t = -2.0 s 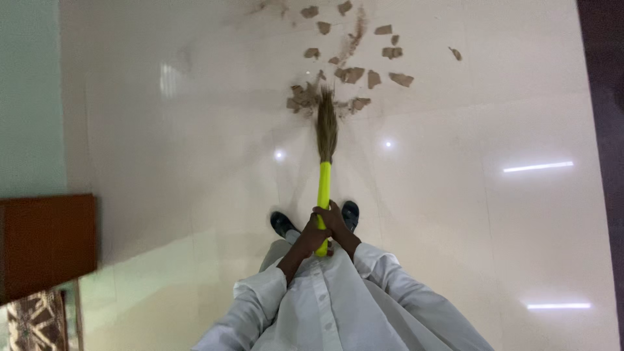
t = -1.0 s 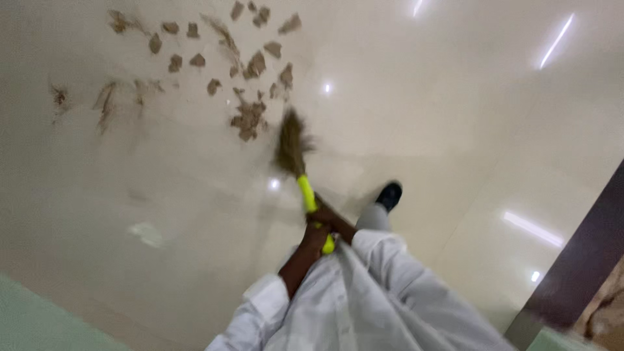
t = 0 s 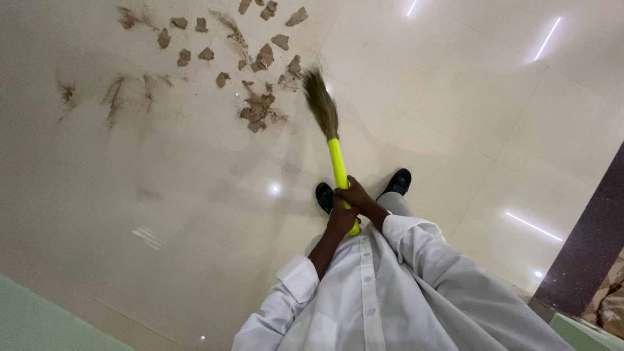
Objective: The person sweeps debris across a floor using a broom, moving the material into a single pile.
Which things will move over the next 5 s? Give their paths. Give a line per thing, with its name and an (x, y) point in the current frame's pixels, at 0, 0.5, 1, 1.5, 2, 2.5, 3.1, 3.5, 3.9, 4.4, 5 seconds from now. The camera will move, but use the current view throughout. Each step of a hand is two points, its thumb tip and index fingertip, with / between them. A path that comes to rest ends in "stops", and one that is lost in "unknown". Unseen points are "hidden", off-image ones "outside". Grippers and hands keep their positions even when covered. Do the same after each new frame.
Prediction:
grass broom with neon yellow handle: (335, 148) (367, 167) (312, 159) (365, 175) (314, 153) (391, 174) (348, 126) (424, 140) (388, 109) (445, 71) (358, 43)
left hand: (358, 209)/(344, 197) (364, 210)/(364, 211) (348, 210)/(339, 203) (356, 223)/(354, 220) (352, 214)/(342, 203) (378, 218)/(376, 215) (378, 197)/(365, 186) (407, 183)/(400, 182) (409, 156)/(405, 161) (435, 137)/(427, 135) (388, 92)/(386, 96)
right hand: (334, 191)/(341, 181) (347, 195)/(349, 200) (323, 201)/(324, 198) (339, 206)/(341, 212) (324, 202)/(327, 195) (362, 214)/(363, 206) (355, 182)/(358, 175) (392, 170)/(393, 174) (383, 152)/(388, 158) (415, 120)/(416, 124) (364, 87)/(366, 91)

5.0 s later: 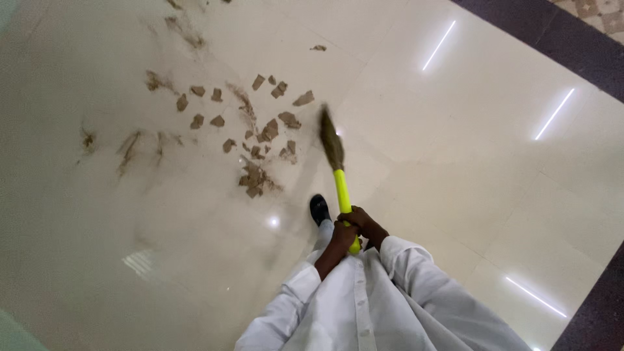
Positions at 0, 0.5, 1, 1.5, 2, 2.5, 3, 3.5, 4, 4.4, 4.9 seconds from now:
grass broom with neon yellow handle: (339, 176) (373, 168) (298, 182) (341, 163) (321, 169) (390, 131) (369, 126) (408, 84) (396, 102) (362, 60) (393, 57)
left hand: (361, 228)/(359, 229) (351, 226)/(348, 217) (324, 224)/(320, 226) (339, 226)/(335, 218) (340, 214)/(337, 212) (386, 189)/(373, 178) (394, 172)/(391, 174) (418, 152)/(414, 152) (411, 137)/(402, 143) (390, 109)/(376, 109) (393, 95)/(388, 100)
right hand: (340, 218)/(343, 218) (341, 203)/(342, 207) (303, 226)/(299, 221) (321, 204)/(328, 198) (323, 217)/(317, 209) (367, 174)/(371, 172) (368, 167)/(373, 171) (395, 138)/(397, 133) (390, 143)/(387, 140) (367, 105)/(367, 101) (375, 90)/(377, 97)

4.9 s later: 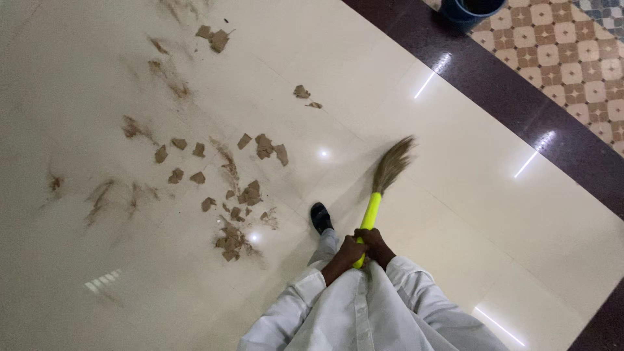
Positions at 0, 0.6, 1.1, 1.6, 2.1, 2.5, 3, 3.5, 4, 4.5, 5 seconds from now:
grass broom with neon yellow handle: (375, 199) (360, 133) (348, 132) (338, 103) (373, 61) (328, 73) (305, 29) (335, 76) (281, 75) (323, 68) (294, 92)
left hand: (371, 245)/(366, 243) (357, 215)/(345, 202) (378, 167)/(376, 171) (414, 123)/(414, 126) (398, 106)/(394, 107) (369, 89)/(372, 95) (367, 64)/(348, 70) (375, 90)/(373, 94) (348, 81)/(334, 93) (361, 48)/(364, 58) (352, 38)/(350, 49)
right hand: (354, 231)/(356, 236) (340, 197)/(346, 185) (352, 168)/(358, 172) (385, 139)/(373, 122) (375, 104)/(376, 105) (351, 103)/(350, 99) (342, 72)/(335, 63) (358, 108)/(347, 104) (320, 94)/(316, 93) (350, 72)/(356, 75) (345, 68)/(327, 73)

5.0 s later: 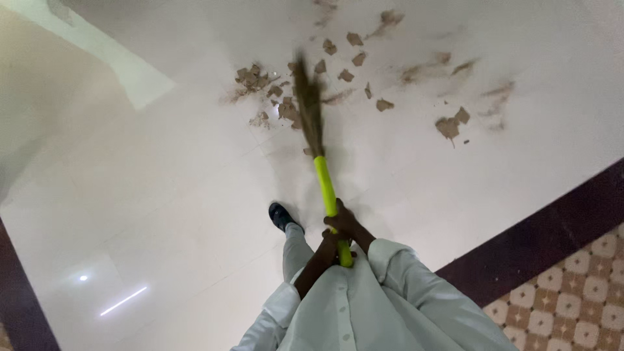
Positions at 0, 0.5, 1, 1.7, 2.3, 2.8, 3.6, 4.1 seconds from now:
grass broom with neon yellow handle: (321, 163) (285, 210) (263, 216) (307, 173) (323, 205) (328, 171) (363, 189) (313, 208)
left hand: (345, 234)/(341, 231) (316, 230)/(317, 233) (311, 230)/(306, 233) (338, 221)/(333, 212) (356, 227)/(362, 231) (359, 223)/(353, 219) (376, 236)/(362, 224) (361, 227)/(367, 233)
right hand: (325, 219)/(334, 203) (319, 242)/(328, 231) (308, 249)/(310, 246) (332, 224)/(332, 224) (351, 240)/(349, 240) (350, 231)/(350, 226) (365, 246)/(367, 243) (353, 245)/(351, 229)

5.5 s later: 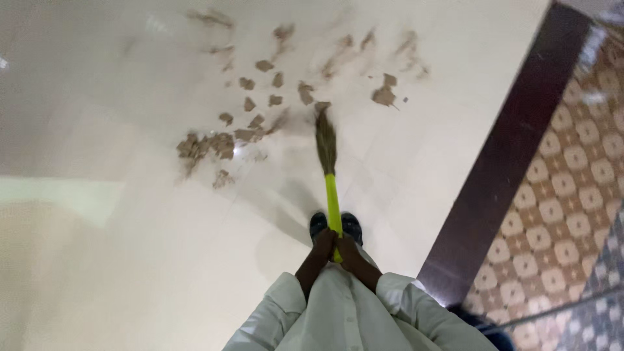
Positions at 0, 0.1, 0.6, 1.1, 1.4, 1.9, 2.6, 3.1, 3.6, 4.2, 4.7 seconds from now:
grass broom with neon yellow handle: (331, 181) (319, 168) (265, 240) (244, 280) (241, 225) (219, 202) (191, 265) (224, 185) (166, 205) (160, 191) (169, 161)
brown cardboard scraps and dirt: (245, 120) (245, 120) (245, 120) (245, 120) (245, 120) (245, 120) (245, 120) (245, 120) (245, 120) (245, 120) (200, 98)
left hand: (338, 228)/(340, 231) (332, 227)/(335, 227) (323, 249)/(326, 250) (282, 271)/(282, 271) (275, 246)/(278, 248) (256, 253)/(249, 242) (228, 248)/(234, 249) (258, 217)/(243, 212) (215, 218)/(200, 220) (189, 199)/(190, 201) (188, 199)/(184, 190)
right hand: (331, 233)/(328, 236) (326, 232)/(326, 234) (325, 270)/(322, 262) (293, 290)/(295, 284) (269, 264)/(269, 267) (254, 266)/(253, 262) (230, 263)/(231, 268) (257, 233)/(256, 235) (215, 233)/(211, 233) (182, 215)/(183, 216) (179, 209)/(178, 213)

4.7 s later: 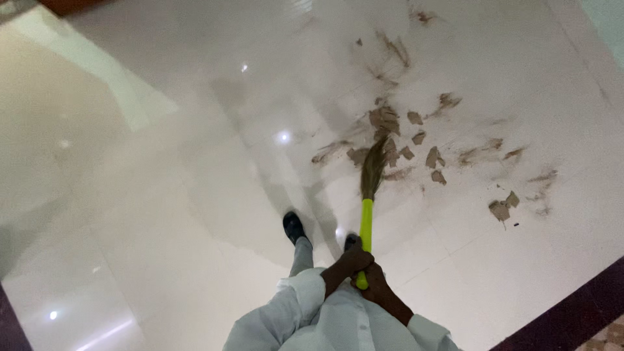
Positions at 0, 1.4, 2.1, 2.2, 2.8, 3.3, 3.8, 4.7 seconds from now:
grass broom with neon yellow handle: (368, 207) (336, 172) (334, 203) (349, 204) (357, 185) (332, 205) (379, 197) (386, 236)
brown cardboard scraps and dirt: (388, 141) (401, 137) (401, 137) (401, 137) (401, 137) (401, 137) (419, 139) (429, 145)
left hand: (373, 256)/(357, 235) (336, 231)/(323, 211) (351, 239)/(342, 236) (359, 239)/(350, 234) (361, 239)/(347, 215) (344, 236)/(338, 234) (373, 251)/(370, 231) (395, 268)/(393, 276)
right hand: (361, 262)/(357, 264) (322, 234)/(321, 233) (333, 245)/(329, 251) (341, 244)/(337, 249) (348, 242)/(344, 239) (330, 245)/(328, 251) (357, 252)/(356, 249) (373, 272)/(368, 281)

